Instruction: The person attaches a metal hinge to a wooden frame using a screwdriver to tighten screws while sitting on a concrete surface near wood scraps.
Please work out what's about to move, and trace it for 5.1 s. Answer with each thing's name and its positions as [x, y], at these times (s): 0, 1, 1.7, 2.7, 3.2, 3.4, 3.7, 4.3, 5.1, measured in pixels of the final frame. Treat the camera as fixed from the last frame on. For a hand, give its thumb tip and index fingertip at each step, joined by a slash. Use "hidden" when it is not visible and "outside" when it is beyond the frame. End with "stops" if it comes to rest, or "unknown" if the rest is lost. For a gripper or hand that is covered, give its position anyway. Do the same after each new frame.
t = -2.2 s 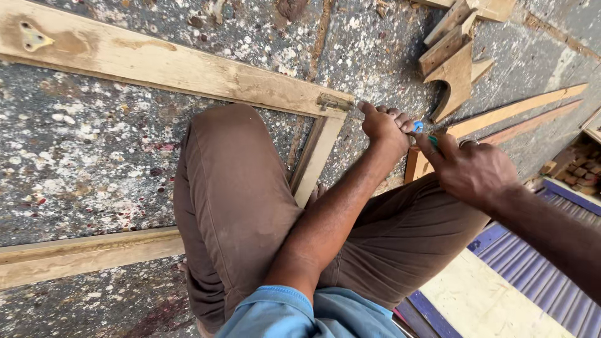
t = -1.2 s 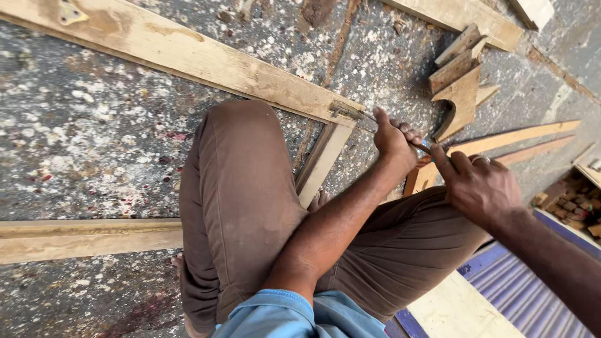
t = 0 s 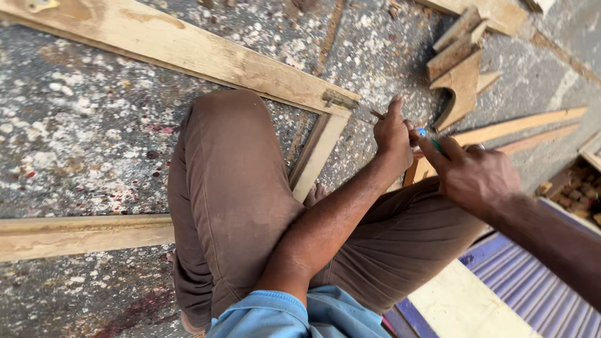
screwdriver with green handle: [421, 137] [424, 134] [428, 141] [428, 132] [429, 126] [427, 140] [425, 137] [425, 141] [426, 127]
left hand: [391, 102]/[400, 113] [389, 101]/[401, 112] [382, 97]/[395, 111] [374, 90]/[386, 95] [391, 94]/[403, 108] [386, 98]/[400, 111] [388, 97]/[399, 109] [382, 97]/[393, 108] [390, 117]/[382, 114]
right hand: [446, 166]/[425, 136] [446, 169]/[427, 139] [448, 167]/[441, 149] [462, 152]/[441, 129] [460, 157]/[433, 130] [449, 161]/[440, 138] [449, 162]/[434, 131] [451, 160]/[448, 141] [453, 143]/[446, 126]

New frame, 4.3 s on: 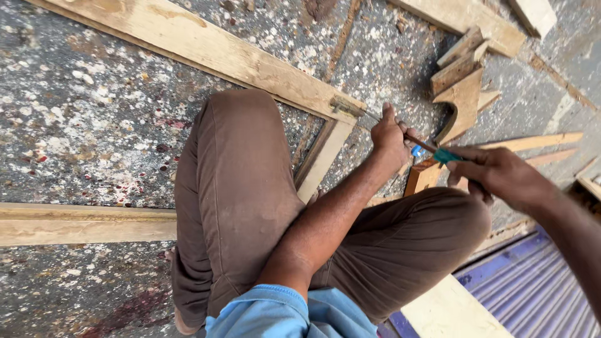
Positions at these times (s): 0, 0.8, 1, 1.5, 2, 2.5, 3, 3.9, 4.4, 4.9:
screwdriver with green handle: [428, 148] [428, 132] [426, 127] [395, 110] hidden hidden hidden hidden hidden hidden
left hand: [387, 104]/[397, 116] [394, 121]/[386, 119] [399, 119]/[416, 108] [387, 95]/[383, 101] [375, 73]/[365, 86] [375, 77]/[368, 84] [383, 78]/[374, 82] [379, 80]/[378, 89] [381, 69]/[380, 76] [377, 66]/[373, 74]
right hand: [453, 167]/[450, 148] [455, 147]/[448, 131] [454, 147]/[453, 133] [439, 112]/[444, 108] [413, 109]/[420, 105] [420, 109]/[423, 106] [424, 107]/[432, 100] [429, 112]/[434, 103] [431, 114]/[435, 105] [434, 116]/[436, 109]

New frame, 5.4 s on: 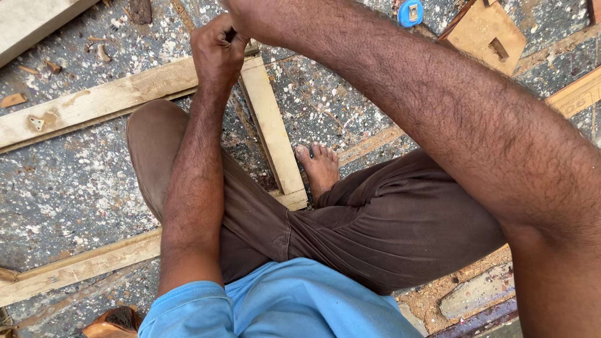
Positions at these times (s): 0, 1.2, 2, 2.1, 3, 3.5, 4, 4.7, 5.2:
screwdriver with green handle: [230, 35] [231, 32] [230, 31] hidden hidden hidden hidden [243, 7] [215, 29]
left hand: [239, 20]/[242, 31] [245, 17]/[242, 27] [248, 21]/[236, 29] [249, 28]/[239, 27] [241, 44]/[242, 42] [247, 43]/[247, 42] [270, 62]/[260, 59] [194, 45]/[193, 46] [214, 59]/[216, 44]

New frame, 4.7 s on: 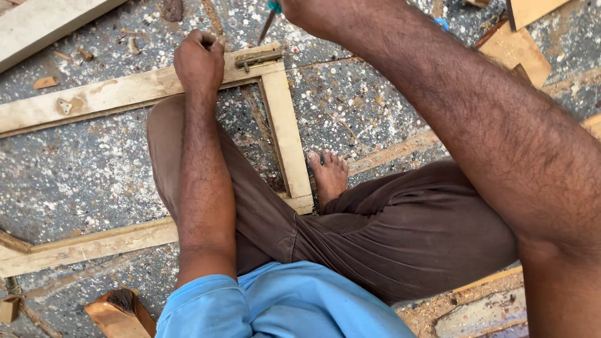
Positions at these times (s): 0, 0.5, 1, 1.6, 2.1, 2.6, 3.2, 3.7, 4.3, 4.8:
screwdriver with green handle: [273, 11] [244, 29] [239, 30] [241, 39] [241, 42] [232, 30] [227, 39] [225, 37] [224, 41] hidden
left hand: [219, 44]/[218, 44] [238, 57]/[241, 44] [249, 48]/[252, 43] [250, 51]/[251, 49] [250, 52]/[251, 49] [251, 53]/[252, 48] [248, 49]/[249, 47] [249, 53]/[251, 49] [249, 55]/[250, 51] [249, 56]/[246, 47]
right hand: outside/[295, 4] [242, 20]/[256, 8] [231, 23]/[243, 21] [229, 34]/[237, 24] [225, 40]/[233, 25] [224, 43]/[234, 29] [235, 44]/[205, 27] [231, 49]/[209, 28] [241, 42]/[197, 29] [223, 58]/[196, 45]

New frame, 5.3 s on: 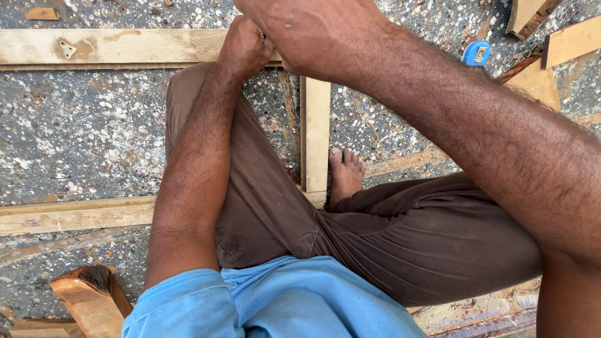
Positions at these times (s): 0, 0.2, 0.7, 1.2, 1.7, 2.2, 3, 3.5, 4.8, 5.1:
screwdriver with green handle: hidden hidden [324, 46] [342, 42] [343, 44] [341, 45] [347, 40] [342, 42] [379, 57] [376, 57]
left hand: [278, 33]/[278, 31] [278, 30]/[283, 29] [304, 44]/[328, 33] [321, 37]/[339, 37] [324, 44]/[340, 38] [323, 43]/[339, 37] [326, 41]/[343, 34] [332, 38]/[344, 24] [347, 37]/[364, 53] [345, 37]/[364, 52]
right hand: [282, 29]/[253, 3] [288, 27]/[275, 2] [332, 52]/[316, 47] [353, 58]/[326, 44] [346, 62]/[316, 48] [346, 63]/[315, 49] [329, 36]/[340, 22] [315, 53]/[332, 39] [357, 52]/[366, 60] [346, 52]/[359, 53]

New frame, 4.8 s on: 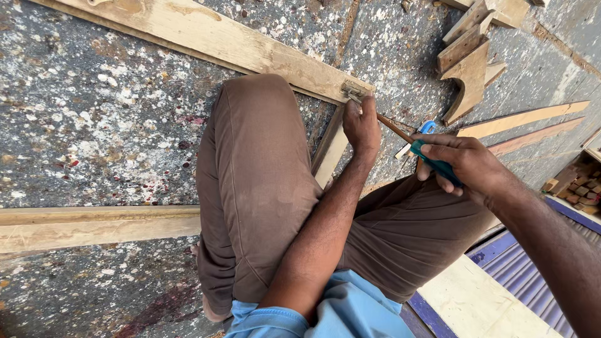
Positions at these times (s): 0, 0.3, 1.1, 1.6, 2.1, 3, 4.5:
screwdriver with green handle: [409, 141] [409, 140] [404, 138] [402, 140] [401, 145] [402, 122] [337, 149]
left hand: [368, 94]/[367, 110] [366, 93]/[368, 109] [360, 98]/[366, 100] [359, 94]/[361, 104] [359, 96]/[361, 107] [355, 100]/[370, 114] [319, 52]/[322, 43]
right hand: [428, 148]/[415, 147] [424, 146]/[415, 141] [418, 139]/[408, 142] [411, 145]/[407, 144] [411, 149]/[408, 144] [418, 145]/[406, 117] [341, 169]/[337, 152]

